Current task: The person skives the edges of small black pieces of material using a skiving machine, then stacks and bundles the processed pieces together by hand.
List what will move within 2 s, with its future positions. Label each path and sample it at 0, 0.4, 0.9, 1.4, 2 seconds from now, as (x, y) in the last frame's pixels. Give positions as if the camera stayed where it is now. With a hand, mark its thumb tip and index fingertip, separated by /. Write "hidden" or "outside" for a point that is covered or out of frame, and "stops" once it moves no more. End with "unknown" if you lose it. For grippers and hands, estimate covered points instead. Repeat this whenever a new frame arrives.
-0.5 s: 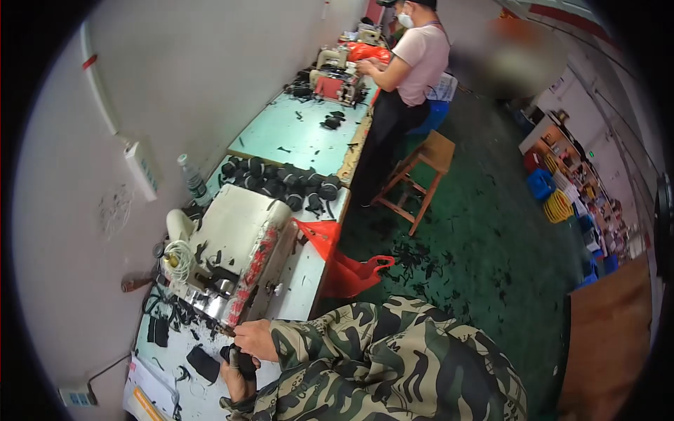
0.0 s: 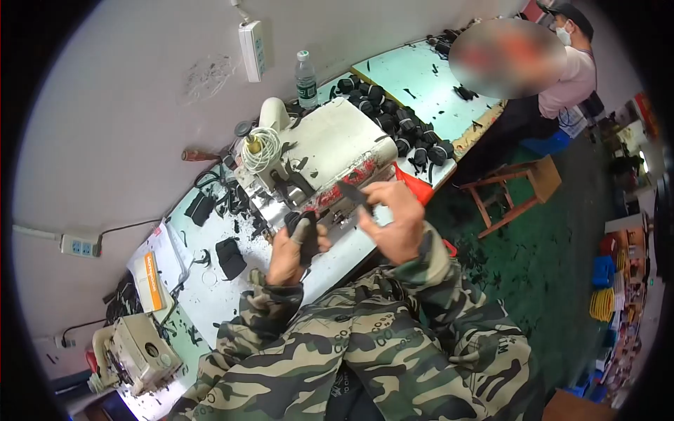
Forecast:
stack of black material pieces: (303, 236) (338, 183) (352, 162) (350, 137) (345, 136)
left hand: (304, 219)/(315, 218) (335, 175)/(341, 174) (346, 150)/(354, 156) (343, 136)/(343, 137) (350, 126)/(348, 130)
right hand: (364, 208)/(372, 199) (364, 199)/(361, 180) (367, 146)/(371, 139) (382, 140)/(376, 128) (355, 140)/(344, 150)

